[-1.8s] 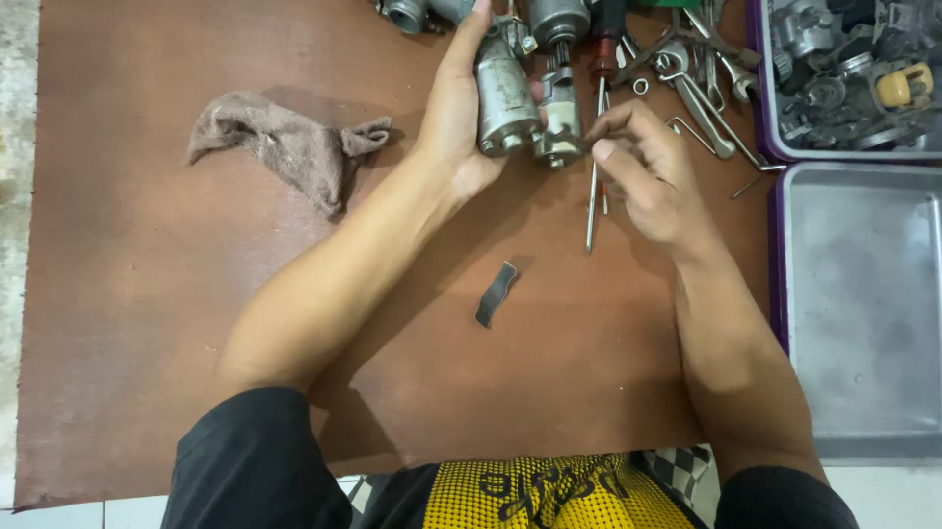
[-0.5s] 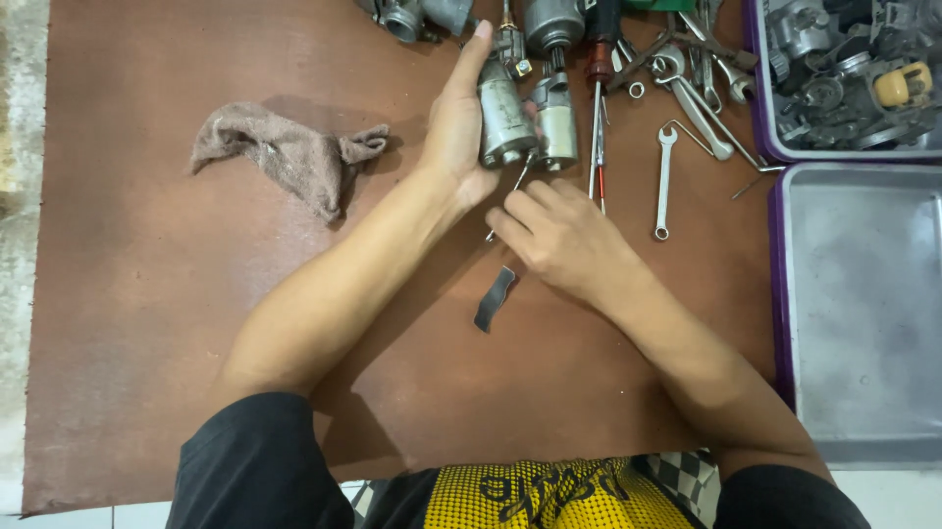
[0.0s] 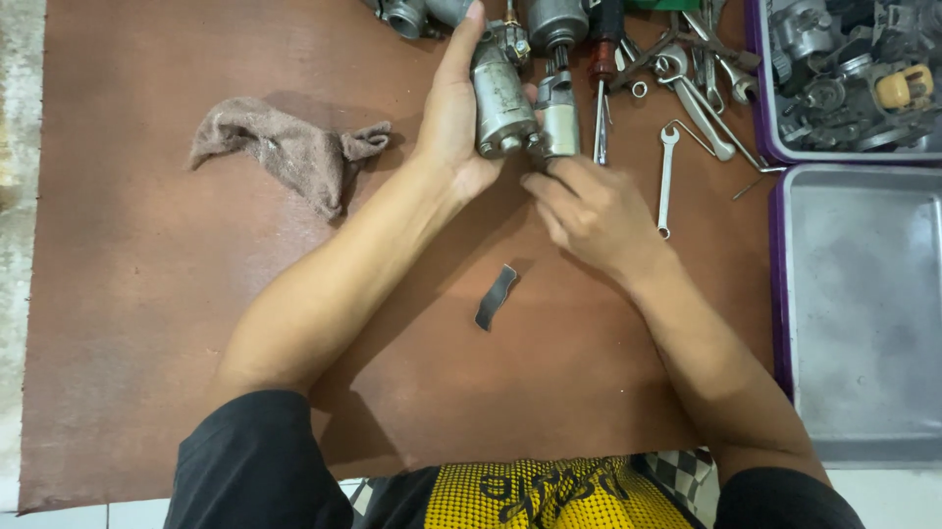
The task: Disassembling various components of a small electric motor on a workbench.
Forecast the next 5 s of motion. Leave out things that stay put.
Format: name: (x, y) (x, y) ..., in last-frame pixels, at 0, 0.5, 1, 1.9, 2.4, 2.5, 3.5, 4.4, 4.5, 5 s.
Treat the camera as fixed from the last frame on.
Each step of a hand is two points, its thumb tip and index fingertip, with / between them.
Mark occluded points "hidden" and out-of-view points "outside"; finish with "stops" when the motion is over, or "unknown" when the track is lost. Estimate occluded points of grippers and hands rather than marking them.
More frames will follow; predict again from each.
silver cylindrical starter motor: (499, 97) (505, 101) (507, 101) (510, 102) (514, 103) (515, 104) (512, 100) (523, 111) stops
dark open-end wrench: (539, 159) (606, 138) (566, 190) (561, 194) (579, 196) (585, 185) (579, 167) (592, 163) (579, 160) (585, 150)
left hand: (471, 18)/(512, 42) (481, 23)/(517, 42) (478, 27)/(521, 55) (480, 30)/(516, 50) (488, 32)/(509, 44) (489, 31)/(505, 43) (480, 23)/(522, 43) (510, 32)/(531, 54) (502, 25)/(523, 50) (510, 32)/(516, 41)
right hand: (540, 191)/(530, 176) (636, 136)/(621, 126) (542, 156)/(552, 143) (545, 156)/(552, 147) (549, 154)/(547, 158) (555, 153)/(548, 159) (562, 172)/(550, 187) (581, 149)/(572, 138) (592, 139)/(592, 134) (561, 155)/(570, 175)

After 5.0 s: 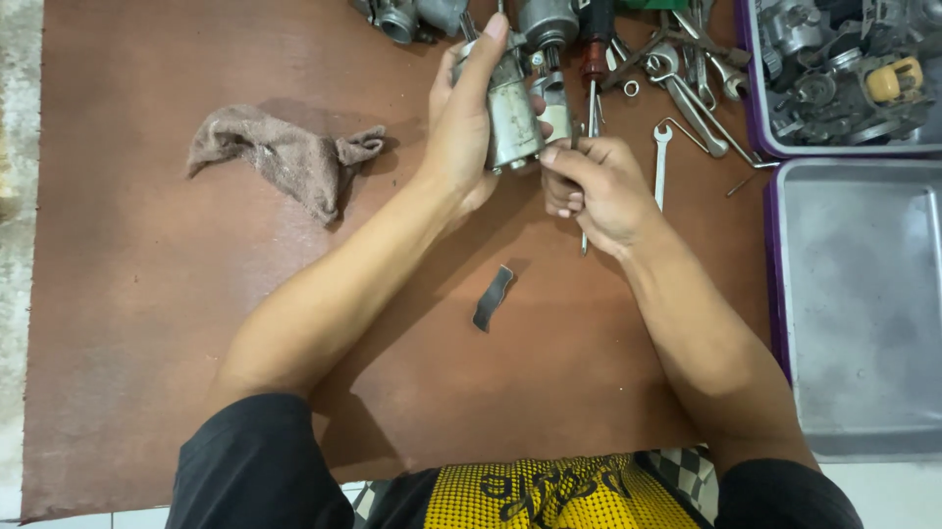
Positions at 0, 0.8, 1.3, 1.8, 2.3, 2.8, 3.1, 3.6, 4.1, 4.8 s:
dark open-end wrench: (574, 148) (587, 153) stops
left hand: (492, 35)/(501, 43) (504, 48)/(500, 34) (511, 51)/(508, 27) (503, 50)/(508, 35) (503, 50)/(502, 33) (502, 48)/(504, 34) (500, 46)/(502, 32) (500, 46)/(498, 32) (498, 43)/(500, 31) (496, 39)/(486, 19)
right hand: (550, 154)/(560, 174) (540, 171)/(554, 168) (544, 171)/(542, 169) (542, 176)/(557, 169) (539, 176)/(553, 168) (537, 178)/(554, 168) (545, 165)/(549, 168) (536, 176)/(552, 163) (555, 166)/(552, 167) (541, 167)/(547, 159)

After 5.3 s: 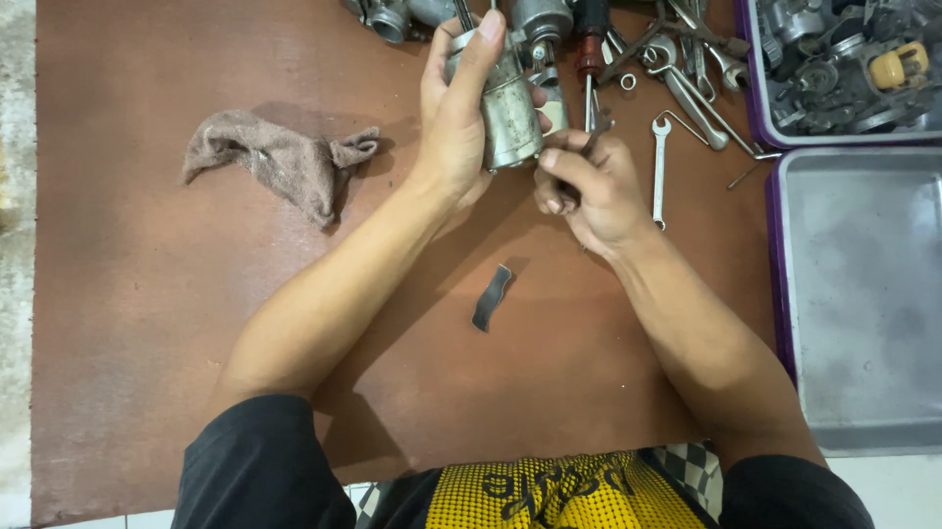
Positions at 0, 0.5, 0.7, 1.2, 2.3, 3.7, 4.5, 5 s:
silver cylindrical starter motor: (503, 101) (504, 102) (504, 103) (502, 99) (490, 88) (516, 110) (529, 155) (469, 63)
dark open-end wrench: (586, 150) (584, 150) (589, 150) (594, 151) (578, 157) (647, 188) (656, 190) (665, 141)
long thin bolt: hidden hidden hidden hidden (531, 151) (607, 129) (608, 141) (613, 88)
left hand: (491, 35)/(486, 19) (489, 37)/(488, 23) (490, 35)/(490, 27) (486, 34)/(485, 19) (459, 20)/(475, 19) (543, 139)/(528, 59) (575, 237)/(545, 101) (534, 90)/outside
right hand: (548, 159)/(544, 157) (551, 155)/(551, 167) (534, 171)/(547, 153) (544, 163)/(550, 151) (539, 174)/(541, 171) (599, 165)/(595, 153) (604, 178)/(597, 170) (616, 129)/(613, 124)

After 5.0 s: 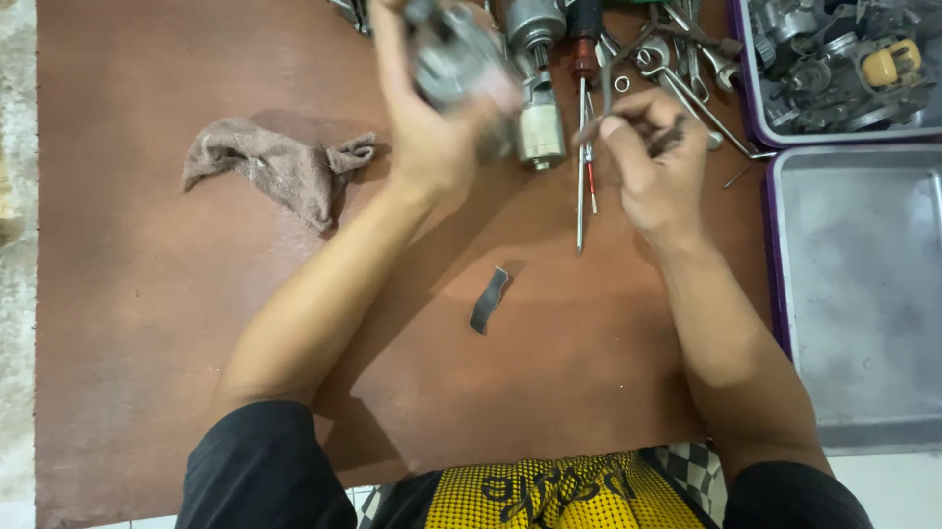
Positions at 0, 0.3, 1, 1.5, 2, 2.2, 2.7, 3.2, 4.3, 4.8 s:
silver cylindrical starter motor: (462, 71) (427, 75) (449, 82) (460, 82) (470, 85) (473, 84) (479, 85) (485, 85) (494, 89) (497, 86)
dark open-end wrench: (659, 143) (611, 156) (541, 210) (521, 160) (500, 176) (499, 178) (498, 180) (501, 176) (503, 186) (508, 195)
long thin bolt: (606, 91) (566, 133) (511, 190) stops
left hand: (527, 95)/outside (373, 3)/(432, 27) (403, 8)/(456, 36) (408, 16)/(463, 36) (416, 35)/(473, 47) (418, 41)/(472, 47) (422, 47)/(472, 41) (431, 43)/(485, 45) (437, 47)/(489, 48) (437, 36)/(485, 33)
right hand: (611, 131)/(607, 126) (581, 157)/(576, 153) (547, 217)/(547, 196) (521, 178)/(514, 160) (507, 187)/(499, 174) (507, 189)/(498, 175) (504, 190)/(496, 176) (507, 185)/(502, 170) (503, 193)/(499, 172) (519, 192)/(503, 192)

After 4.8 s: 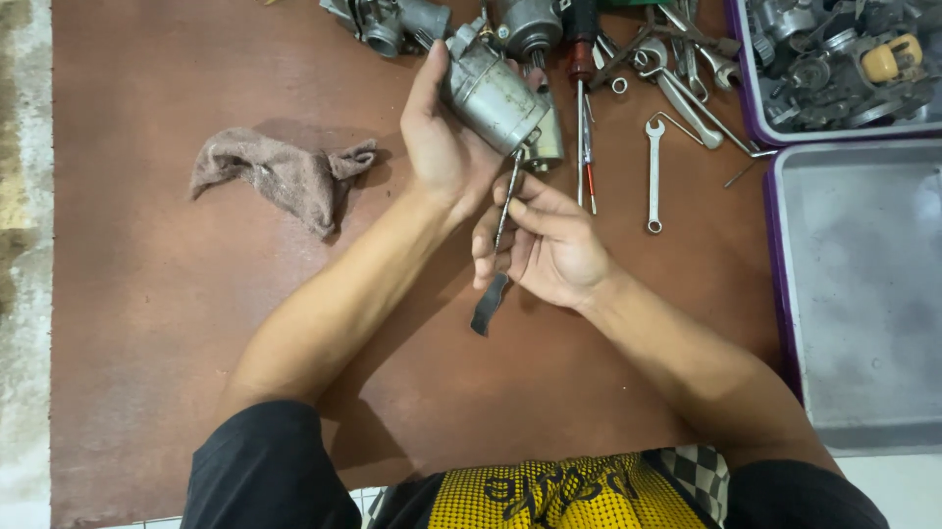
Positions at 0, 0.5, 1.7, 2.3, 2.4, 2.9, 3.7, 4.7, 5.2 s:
silver cylindrical starter motor: (493, 96) (503, 92) (504, 108) (500, 110) (498, 109) (494, 108) (507, 111) stops
dark open-end wrench: (506, 203) (514, 199) (551, 158) (539, 168) (548, 181) (529, 200) (548, 166) (574, 173) (564, 180)
left hand: (433, 50)/(480, 45) (453, 52)/(463, 32) (460, 49)/(473, 43) (478, 59)/(476, 40) (477, 60)/(477, 40) (477, 63)/(460, 44) (464, 51)/(480, 61) (479, 62)/(473, 49) (473, 64)/(473, 51)
right hand: (517, 199)/(501, 199) (523, 189)/(510, 203) (582, 137)/(563, 133) (552, 173)/(543, 163) (542, 192)/(534, 179) (521, 209)/(524, 187) (568, 173)/(556, 155) (528, 177)/(533, 174) (528, 176)/(527, 169)

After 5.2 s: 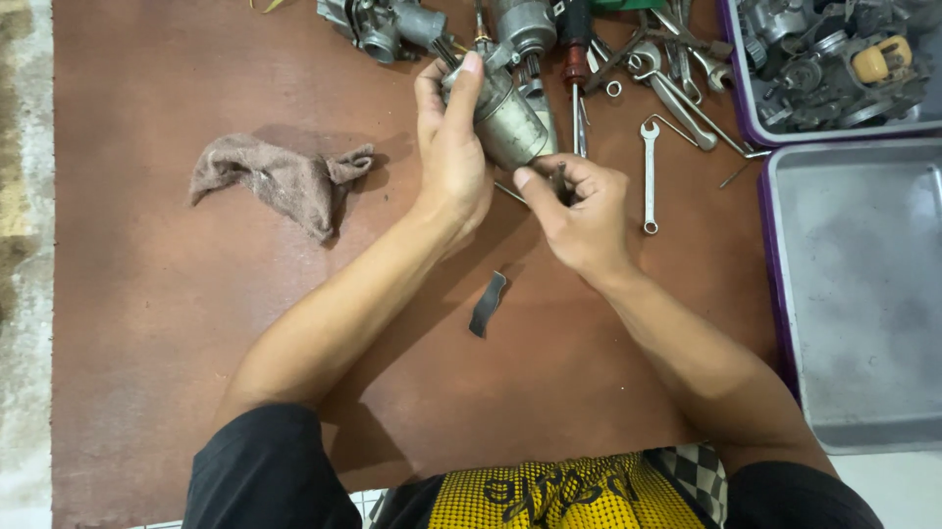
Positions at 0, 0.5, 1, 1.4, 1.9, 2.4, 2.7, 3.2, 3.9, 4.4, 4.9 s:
dark open-end wrench: (561, 184) (559, 193) (552, 193) (551, 201) (547, 207) stops

